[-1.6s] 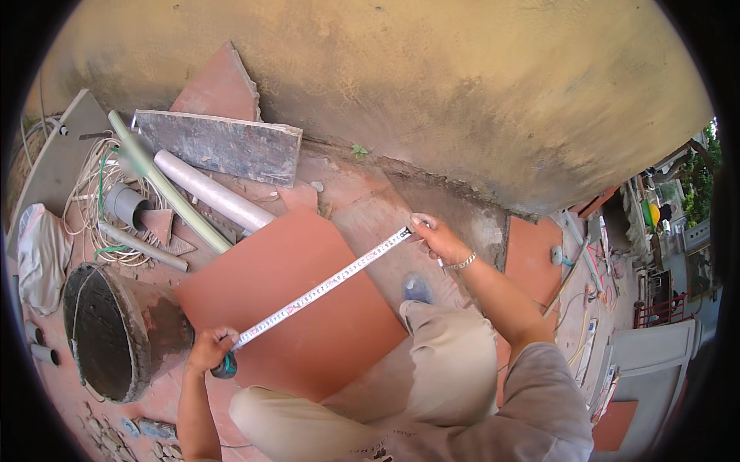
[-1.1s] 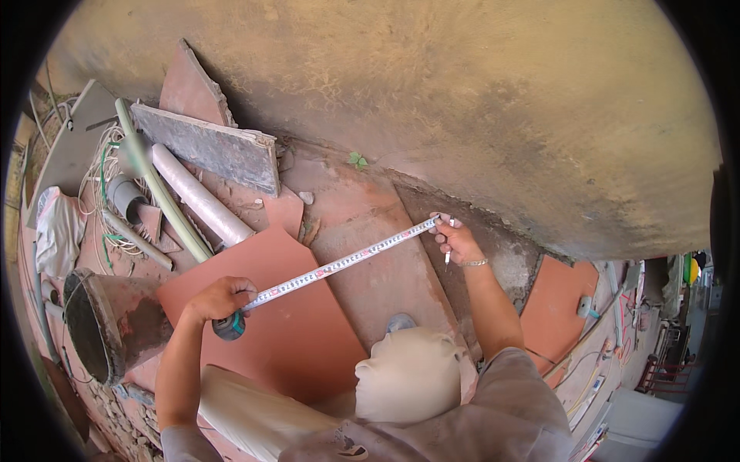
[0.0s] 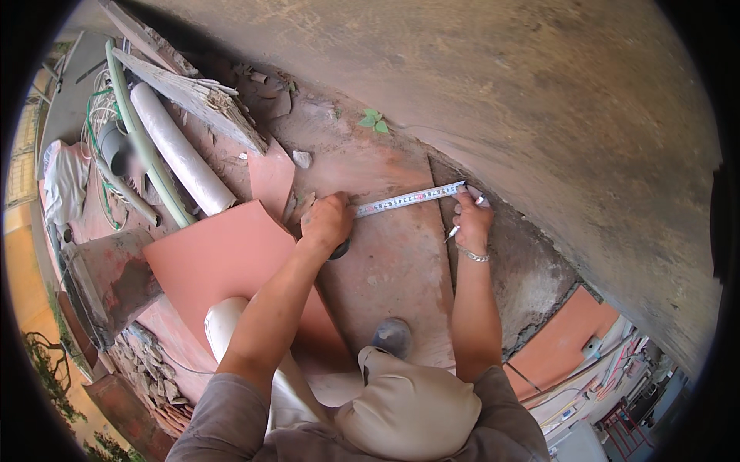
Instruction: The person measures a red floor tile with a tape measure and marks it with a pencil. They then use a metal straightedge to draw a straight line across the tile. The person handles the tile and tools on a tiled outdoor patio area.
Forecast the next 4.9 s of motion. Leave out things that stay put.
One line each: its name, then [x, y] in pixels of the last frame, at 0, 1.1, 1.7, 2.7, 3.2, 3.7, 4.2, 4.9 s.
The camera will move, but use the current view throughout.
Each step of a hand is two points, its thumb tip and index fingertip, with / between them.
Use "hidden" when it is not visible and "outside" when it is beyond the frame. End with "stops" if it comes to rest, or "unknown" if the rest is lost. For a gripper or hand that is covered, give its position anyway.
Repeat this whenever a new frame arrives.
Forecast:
teal tape measure with white blade: [393, 203] [399, 206] [400, 203] [401, 202] [400, 203] [398, 202] [400, 202] [360, 257]
white marker pen: [460, 225] [460, 231] [460, 228] [457, 229] [457, 229] [456, 228] [458, 229] [487, 228]
left hand: [353, 209]/[343, 208] [356, 212]/[344, 213] [356, 208]/[344, 209] [356, 209]/[344, 209] [356, 209]/[345, 210] [355, 210]/[344, 210] [355, 209]/[344, 210] [308, 267]/[307, 272]
right hand: [461, 187]/[461, 187] [463, 189]/[463, 189] [462, 187]/[463, 188] [462, 188]/[463, 189] [461, 187]/[463, 190] [462, 187]/[463, 188] [462, 188]/[463, 190] [507, 224]/[490, 223]

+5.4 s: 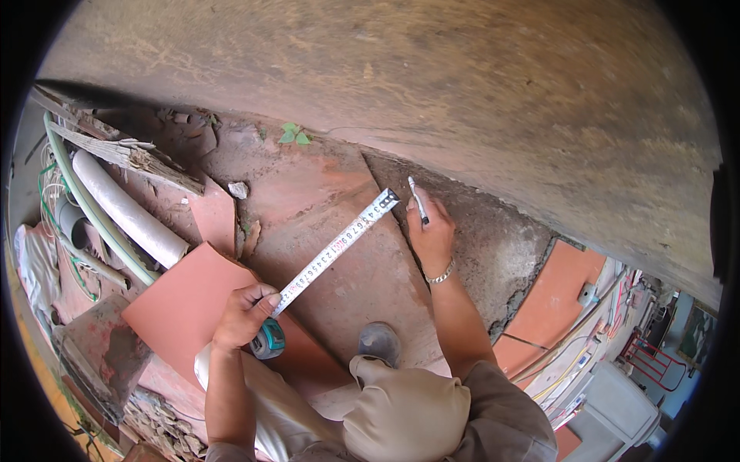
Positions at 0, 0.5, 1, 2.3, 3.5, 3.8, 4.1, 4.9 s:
teal tape measure with white blade: [321, 262] [315, 254] [312, 249] [399, 248] [460, 201] [455, 206] stops
white marker pen: [417, 201] [414, 198] [411, 204] [418, 272] [507, 250] stops
left hand: [278, 297]/[279, 301] [272, 293]/[274, 299] [269, 292]/[272, 297] [356, 260]/[351, 264] [380, 171]/[370, 169] [379, 179]/[369, 176] [382, 177]/[369, 173] [387, 185]/[371, 185]
right hand: [414, 204]/[417, 188] [410, 199]/[413, 184] [407, 205]/[409, 188] [418, 238]/[410, 245] [529, 224]/[522, 229] stops

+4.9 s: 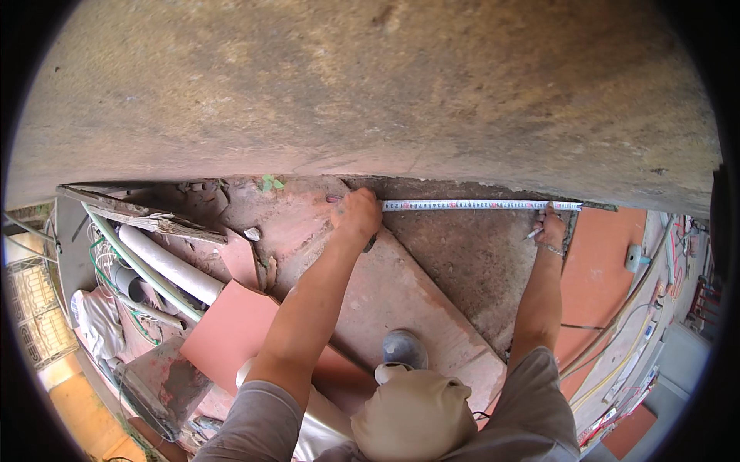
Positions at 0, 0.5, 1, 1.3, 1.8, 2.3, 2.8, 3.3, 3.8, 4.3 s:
left hand: [379, 201]/[367, 204] [371, 188]/[368, 190] [372, 187]/[367, 189] [373, 187]/[364, 190] [376, 186]/[361, 190] [381, 186]/[366, 189] [371, 188]/[366, 189] [372, 187]/[366, 189] [373, 186]/[366, 190] [382, 188]/[368, 190]

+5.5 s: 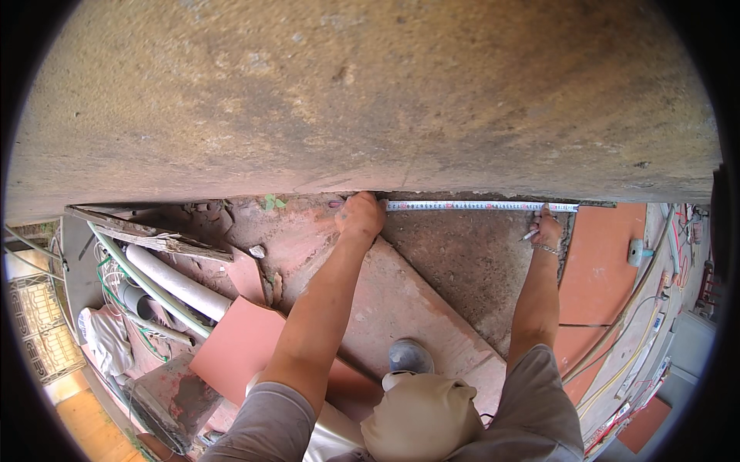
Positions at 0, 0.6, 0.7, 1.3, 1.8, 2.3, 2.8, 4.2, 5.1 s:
teal tape measure with white blade: [465, 206] [465, 206] [465, 205] [465, 206] [464, 205] [464, 206] [466, 207] [320, 348] [253, 366]
white marker pen: [531, 233] [531, 234] [531, 234] [530, 233] [530, 234] [531, 234] [531, 234] [513, 309] [385, 394]
left hand: [386, 201]/[369, 204] [385, 201]/[367, 204] [385, 202]/[366, 204] [386, 202]/[367, 205] [385, 202]/[366, 204] [385, 202]/[368, 204] [384, 203]/[376, 202] [242, 376]/[246, 373] [187, 354]/[189, 349]
right hand: [545, 203]/[539, 210] [545, 203]/[538, 210] [545, 203]/[539, 211] [545, 203]/[538, 211] [545, 202]/[538, 211] [545, 203]/[539, 211] [544, 204]/[539, 210] [513, 266]/[512, 267] [362, 369]/[367, 367]

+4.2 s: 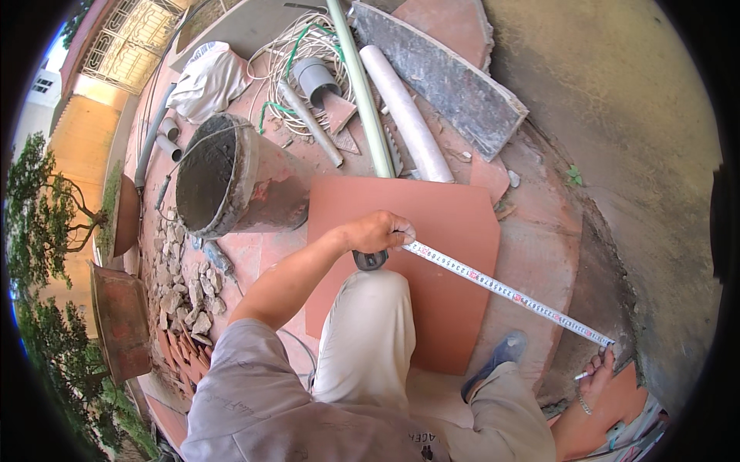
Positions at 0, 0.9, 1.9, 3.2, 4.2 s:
teal tape measure with white blade: [491, 284] [393, 241] [390, 242] [387, 259] [388, 262]
white marker pen: [585, 374] [473, 362] [460, 366] [443, 349] [443, 345]
left hand: [406, 240]/[408, 241] [323, 166]/[326, 165] [324, 165]/[324, 164] [319, 165]/[318, 163] [315, 164]/[314, 162]
right hand: [611, 346]/[608, 347] [480, 328]/[483, 330] [472, 335]/[475, 335] [442, 338]/[450, 339] [443, 340]/[448, 340]

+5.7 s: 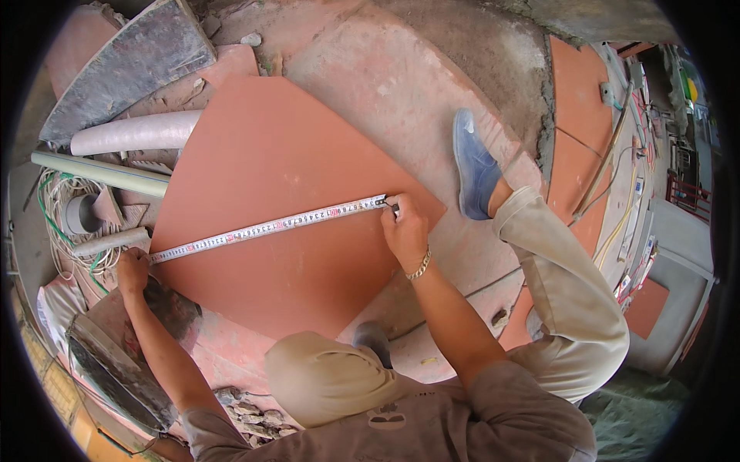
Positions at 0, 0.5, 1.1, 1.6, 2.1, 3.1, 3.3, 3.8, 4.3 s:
teal tape measure with white blade: [261, 229] [261, 233] [251, 185] [328, 291] [327, 299] [329, 291] stops
white marker pen: [392, 208] [394, 214] [406, 109] [444, 202] [418, 212] [427, 202] [428, 197] stops
left hand: [143, 257]/[144, 256] [144, 255]/[144, 254] [154, 251]/[152, 251] [250, 349]/[252, 351] [266, 363]/[270, 364] [285, 340]/[285, 340] [288, 342]/[288, 340] [282, 342]/[284, 339] [284, 336]/[286, 334]
right hand: [388, 212]/[392, 206] [390, 211]/[392, 205] [413, 119]/[404, 108] [435, 203]/[431, 190] [410, 209]/[409, 205] [418, 202]/[414, 196] [422, 198]/[417, 192] stops

